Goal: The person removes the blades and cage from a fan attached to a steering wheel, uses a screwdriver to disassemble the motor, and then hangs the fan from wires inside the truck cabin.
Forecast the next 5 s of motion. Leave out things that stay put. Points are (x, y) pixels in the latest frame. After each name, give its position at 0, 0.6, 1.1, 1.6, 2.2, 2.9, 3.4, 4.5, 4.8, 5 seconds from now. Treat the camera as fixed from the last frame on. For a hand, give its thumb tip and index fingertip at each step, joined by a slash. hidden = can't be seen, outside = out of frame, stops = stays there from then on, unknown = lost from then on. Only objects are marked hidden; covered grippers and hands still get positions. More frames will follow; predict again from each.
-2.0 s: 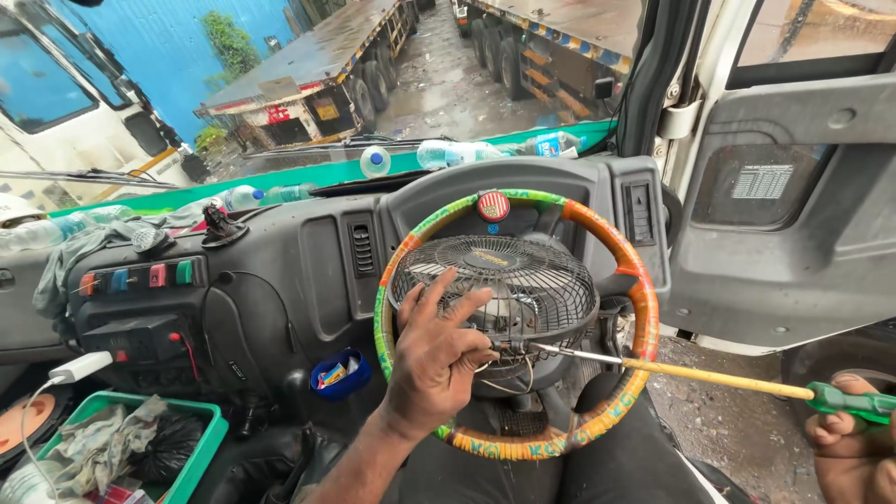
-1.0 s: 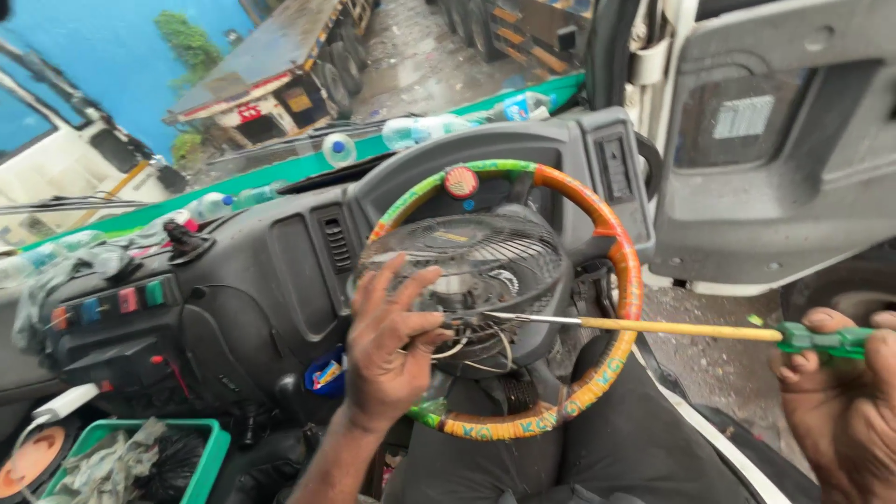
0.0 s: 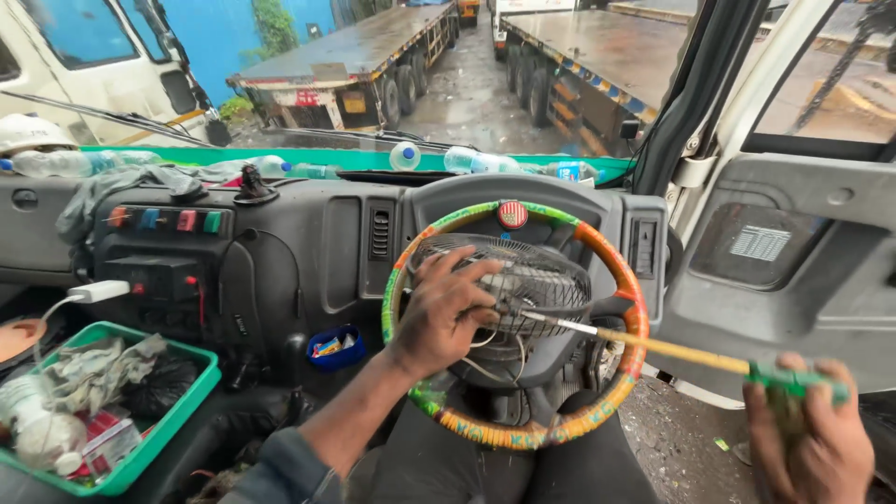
long yellow screwdriver with green handle: (686, 354) (686, 335) (681, 333) (687, 337) (691, 339) (691, 342) (696, 352) (688, 332) (685, 351) (685, 342)
right hand: (826, 387)/(826, 374) (809, 356)/(827, 344) (802, 360)/(822, 337) (808, 354)/(821, 344) (818, 358)/(837, 345) (818, 366)/(847, 350) (815, 390)/(812, 380) (763, 366)/(772, 342) (766, 385)/(768, 364) (770, 381)/(778, 364)

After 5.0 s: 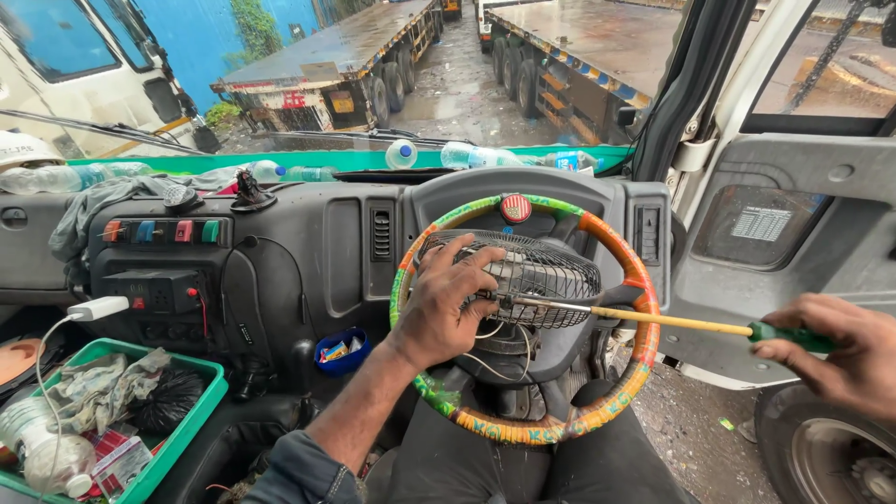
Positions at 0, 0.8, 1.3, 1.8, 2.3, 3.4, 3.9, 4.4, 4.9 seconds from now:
right hand: (760, 356)/(767, 339) (756, 364)/(762, 341) (757, 356)/(763, 336) (770, 353)/(763, 344) (764, 360)/(763, 352) (763, 365)/(769, 342) (768, 361)/(766, 347) (768, 355)/(767, 344) (779, 360)/(775, 347)

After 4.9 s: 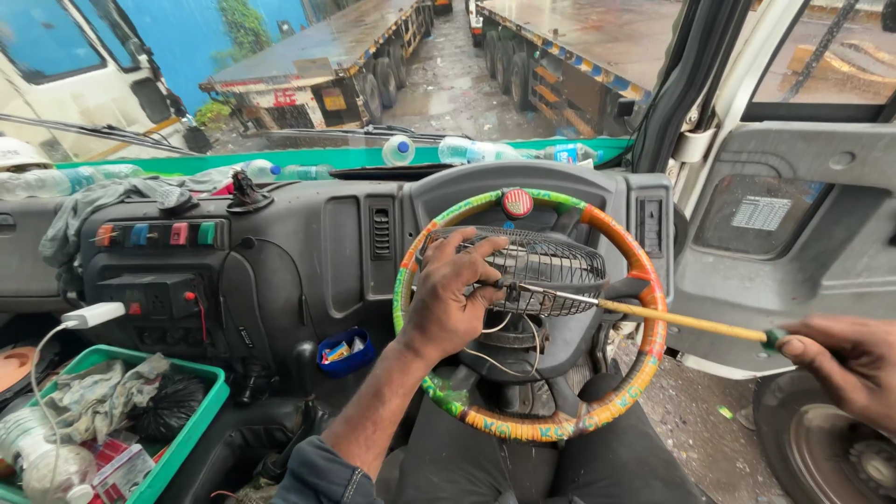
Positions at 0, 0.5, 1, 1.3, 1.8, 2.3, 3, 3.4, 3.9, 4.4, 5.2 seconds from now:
small black wire-cage fan: (512, 280) (512, 285) (513, 283) (514, 287) (508, 292) (511, 292) (513, 293) (522, 296) (514, 292) stops
long yellow screwdriver with green handle: (686, 322) (683, 334) (687, 329) (688, 309) (659, 310) (659, 325) (647, 325) (647, 323) (643, 325) stops
left hand: (501, 293)/(492, 280) (499, 295)/(496, 277) (501, 297)/(496, 281) (500, 300)/(494, 283) (496, 300)/(496, 279) (494, 300)/(493, 283) (489, 300)/(488, 286) (489, 303)/(486, 286) (483, 298)/(483, 282) stops
right hand: (780, 349)/(775, 335) (765, 362)/(765, 356) (783, 350)/(778, 350) (774, 343)/(788, 313) (759, 354)/(768, 323) (756, 367)/(757, 347) (751, 370)/(756, 358) (746, 359)/(752, 325) (733, 376)/(729, 346) (735, 373)/(709, 346) (733, 379)/(738, 351)

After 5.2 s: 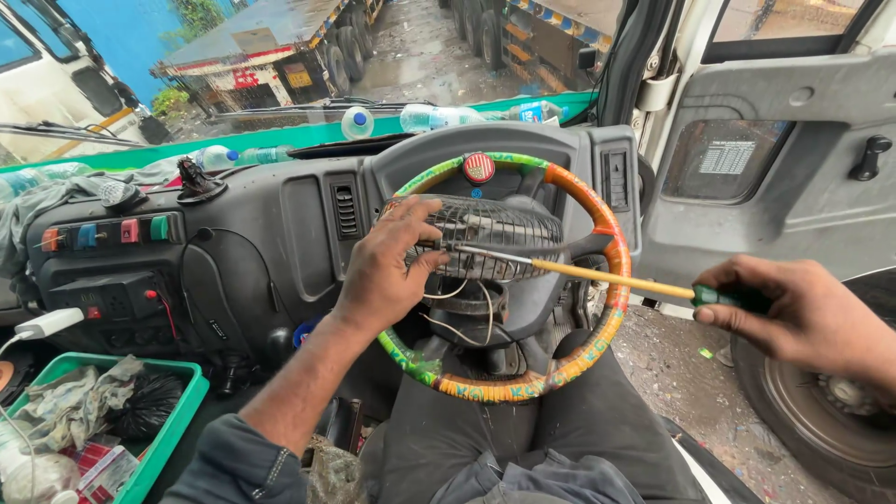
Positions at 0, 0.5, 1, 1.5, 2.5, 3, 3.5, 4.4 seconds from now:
long yellow screwdriver with green handle: (609, 279) (621, 290) (605, 302) (619, 284) (625, 297) (621, 307) (620, 305) (640, 286)
left hand: (444, 259)/(435, 236) (445, 256)/(439, 238) (443, 255)/(438, 237) (441, 253)/(439, 236) (444, 253)/(445, 220) (445, 252)/(446, 217) (451, 254)/(451, 219) (458, 254)/(455, 229)
right hand: (700, 317)/(705, 289) (712, 337)/(723, 304) (694, 352)/(691, 324) (719, 332)/(714, 288) (717, 360)/(711, 318) (720, 358)/(709, 330) (725, 338)/(726, 340) (733, 338)/(742, 305)

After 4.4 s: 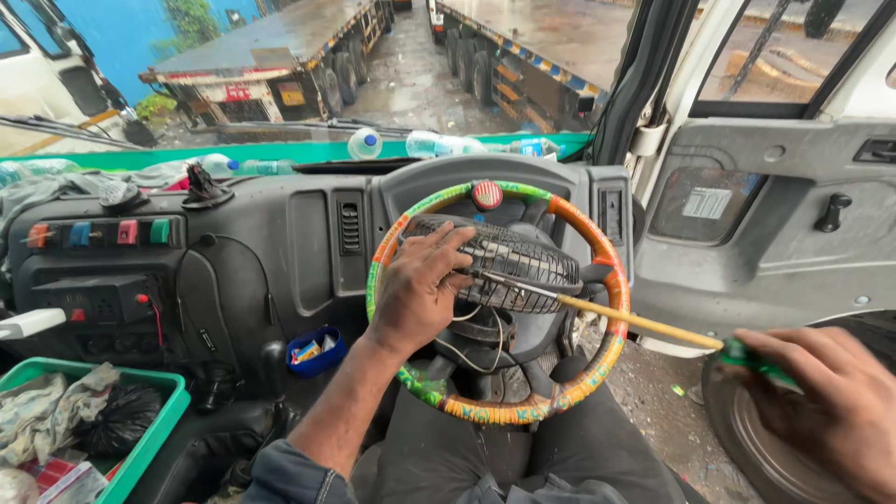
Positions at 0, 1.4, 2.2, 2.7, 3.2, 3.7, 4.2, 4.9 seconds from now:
long yellow screwdriver with green handle: (637, 321) (626, 322) (621, 327) (630, 325) (636, 325) (624, 342) (630, 334) (625, 331)
left hand: (470, 279)/(471, 255) (460, 279)/(465, 248) (459, 278)/(464, 251) (465, 280)/(465, 258) (466, 283)/(469, 237) (459, 279)/(467, 236) (464, 280)/(470, 239) (465, 276)/(466, 243)
right hand: (724, 373)/(732, 343) (717, 358)/(729, 339) (721, 359)/(722, 372) (721, 350)/(728, 344) (742, 379)/(740, 338) (717, 398)/(707, 366) (727, 373)/(710, 373) (714, 377)/(701, 346)

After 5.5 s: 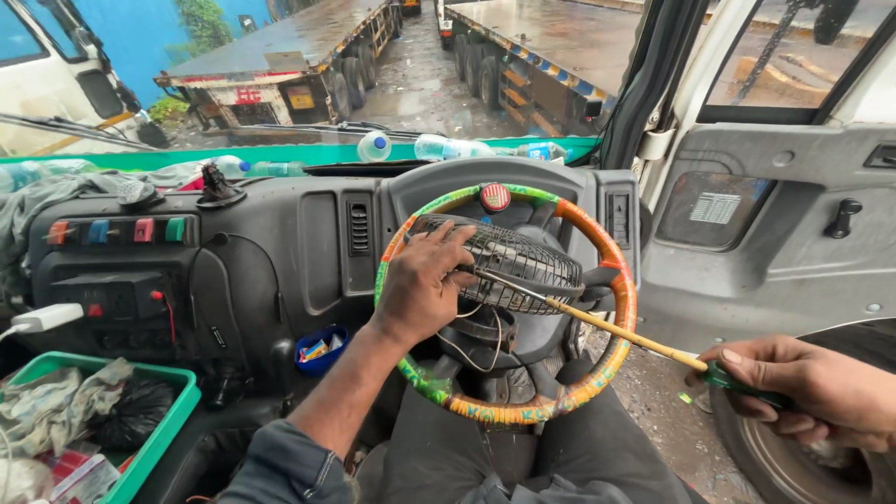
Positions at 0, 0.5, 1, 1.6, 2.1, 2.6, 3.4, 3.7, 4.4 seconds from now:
small black wire-cage fan: (491, 273) (492, 271) (494, 280) (496, 277) (492, 276) (494, 279) (489, 291) (480, 289) (460, 307)
long yellow screwdriver with green handle: (624, 333) (628, 335) (634, 327) (634, 328) (645, 347) (699, 200) (660, 321) (659, 319) (589, 332)
left hand: (470, 276)/(472, 238) (472, 279)/(471, 265) (474, 280)/(476, 249) (476, 282)/(475, 263) (467, 279)/(467, 260) (481, 227)/(472, 212) (479, 280)/(468, 269) (469, 276)/(458, 265) (421, 302)/(414, 285)
right hand: (727, 370)/(714, 367) (730, 396)/(704, 344) (737, 380)/(716, 337) (740, 387)/(719, 341) (724, 394)/(708, 371) (701, 306)/(701, 274) (749, 373)/(747, 337) (757, 377)/(751, 336) (679, 375)/(671, 338)

